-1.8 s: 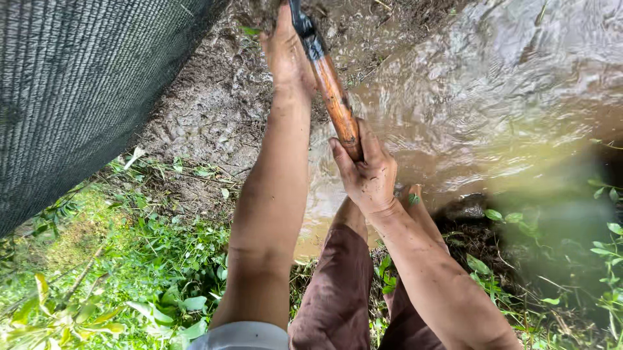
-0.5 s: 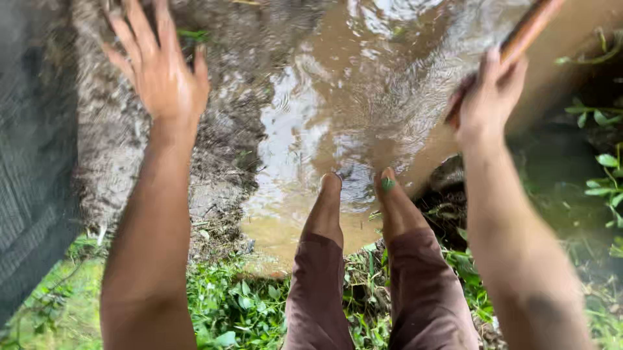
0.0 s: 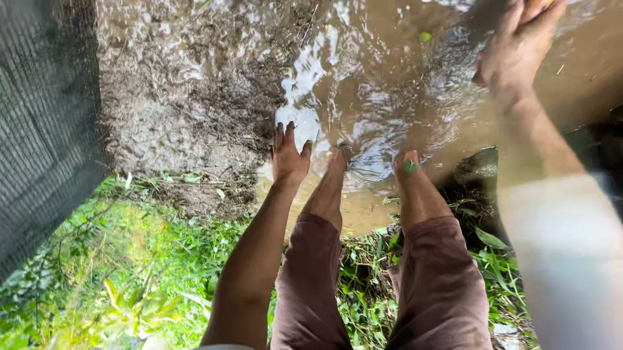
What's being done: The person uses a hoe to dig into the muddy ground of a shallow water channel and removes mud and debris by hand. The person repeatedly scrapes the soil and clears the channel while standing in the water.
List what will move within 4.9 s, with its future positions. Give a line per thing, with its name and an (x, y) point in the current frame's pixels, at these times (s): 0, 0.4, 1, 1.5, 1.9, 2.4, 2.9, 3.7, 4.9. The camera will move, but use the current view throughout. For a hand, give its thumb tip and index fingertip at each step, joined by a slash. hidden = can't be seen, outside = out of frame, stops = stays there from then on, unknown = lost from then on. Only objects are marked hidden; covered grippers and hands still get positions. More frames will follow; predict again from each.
small hoe with wooden handle: (537, 8) (488, 59) (514, 49) (495, 89) (419, 145) (344, 189) (220, 158) (220, 172) (352, 152)
clump of wet mud: hidden hidden hidden hidden hidden (299, 147) (179, 137) (177, 133) (190, 108)
left hand: (310, 144)/(289, 123) (329, 144)/(306, 129) (377, 104)/(368, 114) (384, 88)/(383, 96) (381, 93)/(396, 91) (261, 149)/(293, 134) (179, 128)/(186, 126) (188, 124)/(161, 128) (209, 120)/(203, 107)
right hand: (515, 11)/(532, 10) (451, 103)/(469, 101) (554, 20)/(554, 24) (452, 126)/(459, 128) (393, 186)/(401, 189) (336, 234)/(343, 233) (260, 191)/(250, 171) (251, 204)/(253, 185) (340, 209)/(344, 199)

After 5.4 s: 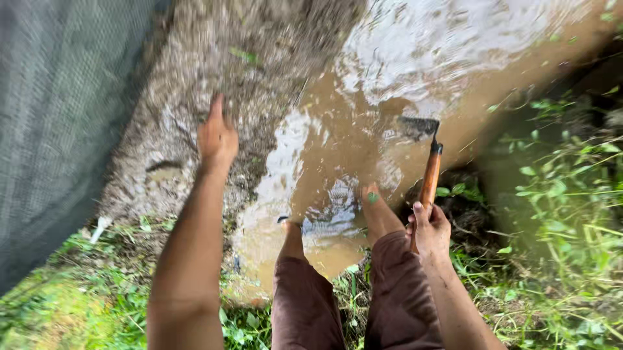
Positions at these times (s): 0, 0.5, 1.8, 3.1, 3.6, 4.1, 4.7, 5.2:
small hoe with wooden handle: (433, 167) (610, 221) outside hidden outside outside outside outside
left hand: (225, 118)/(214, 96) (252, 124)/(248, 110) outside outside outside outside outside unknown
right hand: (416, 202)/(416, 206) (567, 278)/(559, 275) outside outside outside outside outside outside

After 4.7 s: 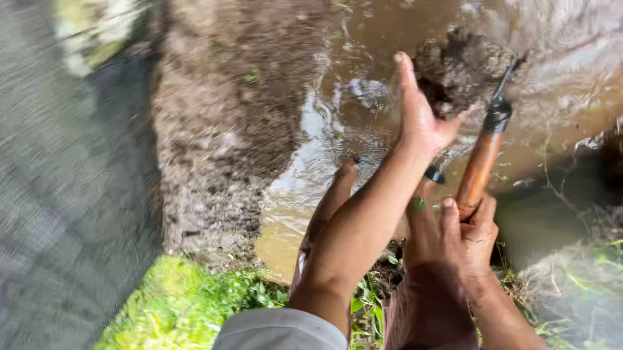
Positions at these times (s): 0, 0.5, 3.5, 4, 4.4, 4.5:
small hoe with wooden handle: (488, 146) (310, 99) (447, 146) (493, 150) (545, 130) (574, 113)
clump of wet mud: (461, 70) outside hidden hidden hidden hidden
left hand: (396, 61)/(433, 54) (275, 12)/(306, 15) unknown
right hand: (447, 198)/(465, 196) (314, 178)/(330, 159) (409, 182)/(411, 186) (444, 187)/(442, 190) (486, 160)/(483, 167) (520, 135)/(517, 144)

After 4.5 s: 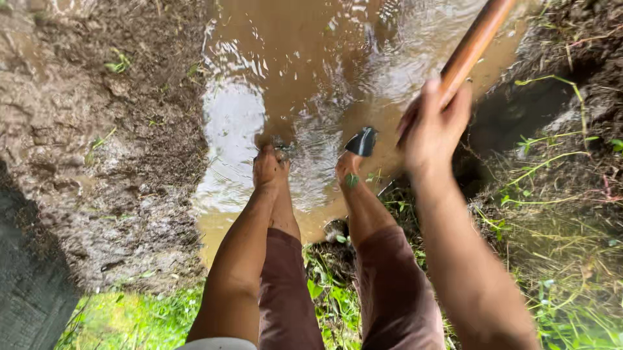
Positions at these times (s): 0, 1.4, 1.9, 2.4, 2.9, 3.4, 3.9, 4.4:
small hoe with wooden handle: (490, 19) (450, 24) outside outside outside outside (126, 24) outside
right hand: (432, 76)/(434, 87) (405, 86)/(417, 91) outside outside (350, 37)/(371, 24) (349, 78)/(368, 68) (196, 116)/(203, 80) (101, 97)/(79, 41)

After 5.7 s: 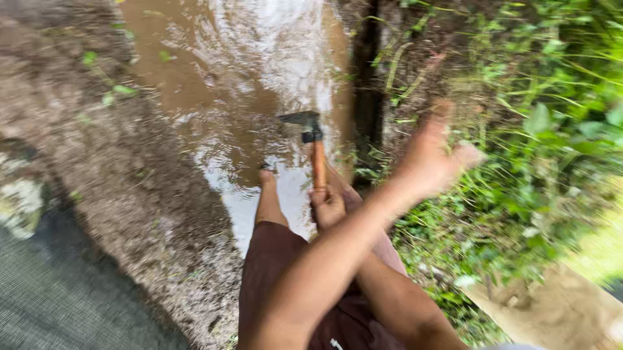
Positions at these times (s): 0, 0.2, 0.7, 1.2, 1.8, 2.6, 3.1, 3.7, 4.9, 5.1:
small hoe with wooden handle: (318, 154) (343, 109) (329, 72) (335, 82) (328, 93) (319, 124) (219, 142) (52, 191) (284, 122) (274, 75)
clump of wet mud: hidden hidden hidden hidden hidden (291, 88) (154, 110) hidden hidden hidden
left hand: (467, 151)/(442, 101) (406, 157)/(403, 144) (261, 142)/(269, 150) (273, 112)/(281, 122) (270, 103)/(286, 105) (270, 100)/(284, 101) (132, 116)/(151, 89) (10, 169)/(31, 159) unknown
right hand: (310, 199)/(311, 195) (333, 145)/(338, 147) (321, 77)/(335, 69) (326, 110)/(336, 111) (320, 128)/(330, 127) (313, 164)/(321, 164) (234, 196)/(244, 185) (111, 220)/(100, 205) (279, 165)/(289, 163) (266, 101)/(276, 99)

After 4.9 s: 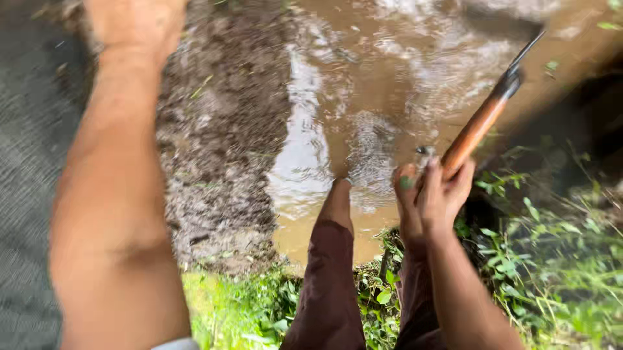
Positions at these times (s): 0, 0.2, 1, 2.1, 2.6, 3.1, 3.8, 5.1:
small hoe with wooden handle: (490, 111) (547, 36) (463, 82) (191, 115) (205, 102) (192, 90) (480, 133) (522, 153)
clump of wet mud: hidden hidden hidden (94, 28) (147, 6) outside hidden hidden
right hand: (436, 159)/(447, 164) (499, 68)/(503, 69) (437, 129)/(447, 131) (224, 208)/(246, 200) (218, 198)/(242, 192) (209, 197)/(227, 179) (439, 169)/(434, 178) (491, 180)/(493, 185)

